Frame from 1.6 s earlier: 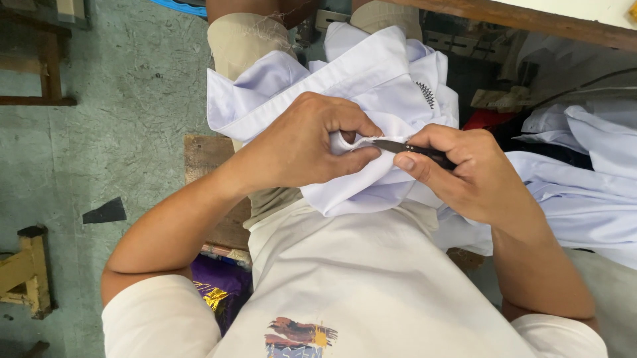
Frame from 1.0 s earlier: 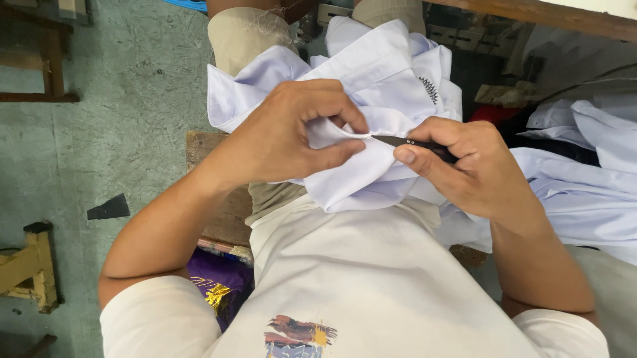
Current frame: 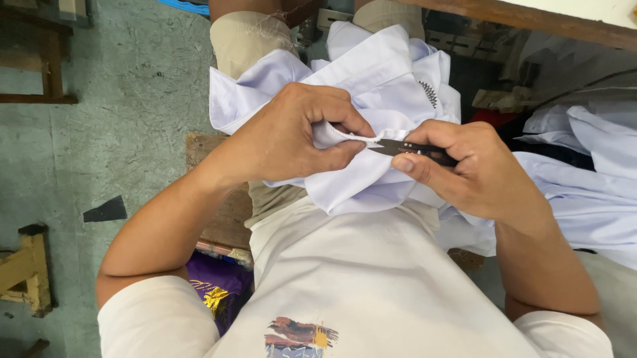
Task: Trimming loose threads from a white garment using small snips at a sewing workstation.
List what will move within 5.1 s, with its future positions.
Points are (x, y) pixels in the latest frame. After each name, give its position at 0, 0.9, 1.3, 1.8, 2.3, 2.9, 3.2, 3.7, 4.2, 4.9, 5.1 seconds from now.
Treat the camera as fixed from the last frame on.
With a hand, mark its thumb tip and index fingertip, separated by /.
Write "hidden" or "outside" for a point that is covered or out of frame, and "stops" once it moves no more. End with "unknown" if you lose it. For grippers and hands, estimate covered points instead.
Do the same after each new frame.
black thread snips: (408, 149) (399, 148) (401, 149) (395, 147) (390, 142) (392, 141) (389, 145) (390, 144) (389, 144) (400, 142) (401, 141)
left hand: (361, 147)/(373, 140) (364, 148)/(369, 145) (371, 150)/(376, 150) (379, 151)/(380, 151) (345, 146)/(347, 136) (358, 148)/(355, 139) (357, 147)/(364, 142) (367, 145)/(368, 140) (374, 147)/(373, 144) (362, 137)/(362, 130) (363, 139)/(363, 132)
right hand: (400, 162)/(405, 165) (389, 159)/(397, 166) (390, 161)/(398, 166) (384, 154)/(386, 162) (381, 152)/(387, 158) (381, 149)/(386, 156) (379, 155)/(383, 159) (381, 151)/(387, 159) (379, 153)/(387, 160) (389, 152)/(398, 159) (391, 150)/(397, 156)

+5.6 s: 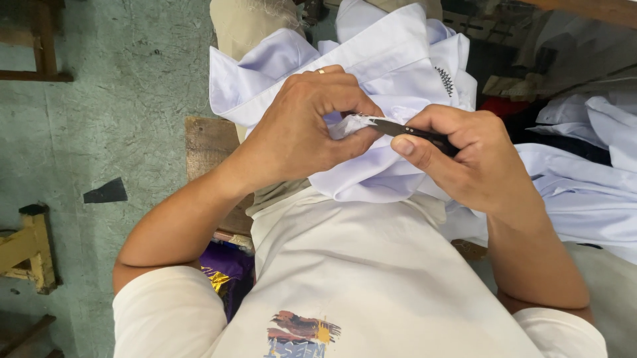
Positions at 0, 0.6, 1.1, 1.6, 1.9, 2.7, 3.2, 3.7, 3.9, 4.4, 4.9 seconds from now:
black thread snips: (410, 132) (409, 132) (419, 122) (441, 105) (424, 126) hidden hidden hidden hidden hidden hidden
white shirt with round badge: (378, 89) (377, 90) (379, 88) (379, 88) (387, 85) (384, 95) (375, 92) (367, 108) (356, 112) (347, 110) (340, 101)
left hand: (379, 131)/(384, 127) (382, 131)/(386, 127) (383, 134)/(379, 118) (371, 116)/(379, 107) (375, 120)/(381, 109) (358, 114)/(360, 122) (368, 133)/(353, 145) (324, 136)/(311, 146) (236, 112)/(237, 118) (238, 127)/(225, 135) (177, 70)/(148, 56)
right hand: (400, 141)/(408, 149) (395, 141)/(404, 149) (407, 129)/(417, 140) (411, 115)/(415, 102) (419, 132)/(420, 128) (407, 113)/(413, 101) (387, 130)/(390, 137) (581, 124)/(585, 120) (620, 133)/(630, 138) (379, 119)/(389, 108) unknown

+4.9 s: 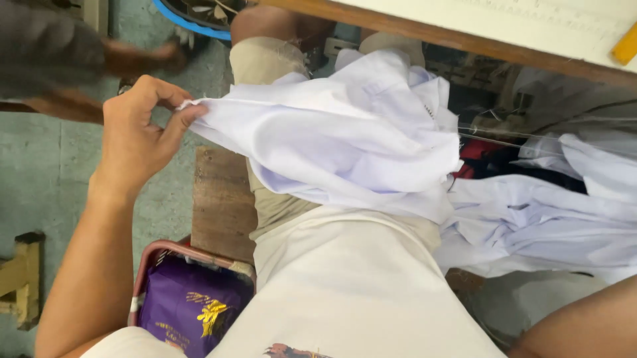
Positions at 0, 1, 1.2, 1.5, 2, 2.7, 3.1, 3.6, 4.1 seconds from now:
white shirt with round badge: (343, 134) (341, 133) (349, 132) (349, 137) (380, 151) (382, 139) (375, 136) (384, 145) (386, 144)
left hand: (204, 107)/(181, 95) (232, 90)/(221, 89) (251, 129)/(244, 96) (309, 144)/(310, 127) (338, 148)/(330, 145) (324, 119)/(340, 131) (291, 113)/(310, 105) (364, 108)/(368, 113) (374, 123)/(373, 123)

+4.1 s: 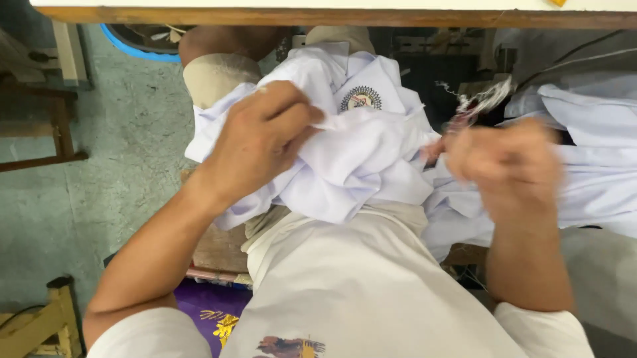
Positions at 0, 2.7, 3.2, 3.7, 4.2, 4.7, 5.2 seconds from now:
white shirt with round badge: (333, 137) (312, 149) (314, 135) (327, 133) (305, 142) (306, 150) (303, 174)
left hand: (318, 119)/(314, 119) (300, 124)/(295, 123) (297, 110)/(295, 110) (304, 114)/(304, 113) (309, 114)/(313, 105) (281, 134)/(284, 131) (193, 150)/(212, 146)
right hand: (498, 148)/(491, 162) (453, 124)/(464, 86) (477, 51)/(480, 57) (549, 137)/(563, 115) (355, 97)/(359, 92) (445, 90)/(439, 73) (520, 104)/(502, 93)

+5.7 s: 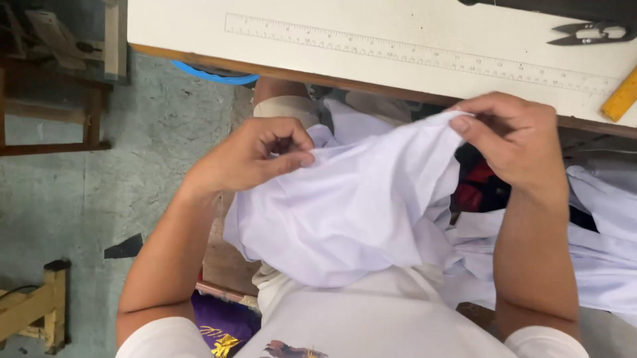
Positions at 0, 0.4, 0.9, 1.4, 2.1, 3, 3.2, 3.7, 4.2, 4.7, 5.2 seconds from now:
black thread snips: (592, 34) (592, 34) (592, 34) (504, 107) (413, 184) hidden hidden hidden (571, 27) stops
white shirt with round badge: (348, 199) (347, 200) (356, 202) (355, 201) (346, 210) (356, 199) (345, 208) (349, 199) (352, 195) (355, 182) (341, 185)
plain white fabric panel: hidden hidden hidden hidden hidden hidden hidden (357, 233) (396, 269) (355, 250) (346, 244)
left hand: (311, 158)/(311, 159) (313, 143)/(311, 146) (404, 155)/(402, 153) (366, 179)/(374, 161) (376, 191)/(387, 174) (382, 175)/(379, 173) (390, 193)/(374, 184) (350, 128)/(347, 136) (371, 261)/(377, 238) (338, 135)/(352, 129) (301, 145)/(296, 96)
right hand: (454, 121)/(453, 114) (468, 146)/(472, 146) (475, 138)/(472, 135) unknown

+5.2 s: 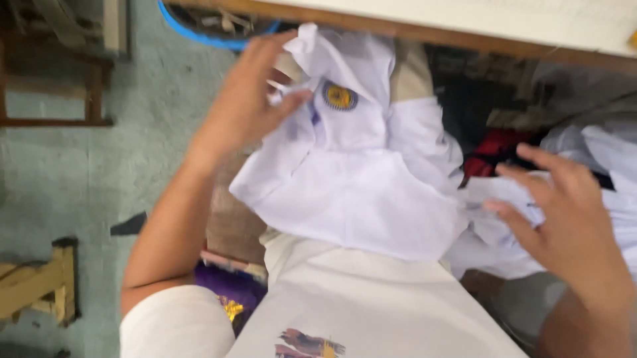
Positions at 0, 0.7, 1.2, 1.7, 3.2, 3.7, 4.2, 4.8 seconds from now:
white shirt with round badge: (348, 144) (352, 149) (348, 130) (331, 108) (334, 134) stops
plain white fabric panel: (353, 204) (397, 254) (358, 216) (517, 207) outside outside outside outside
left hand: (306, 95)/(302, 38) (274, 89)/(278, 76) (288, 158)/(268, 123) (237, 93)/(244, 90) unknown
right hand: (483, 213)/(490, 178) (465, 301)/(460, 303) (330, 194)/(334, 160) (580, 247)/(590, 224) (386, 50)/outside outside (476, 19)/(484, 10) (346, 11)/outside

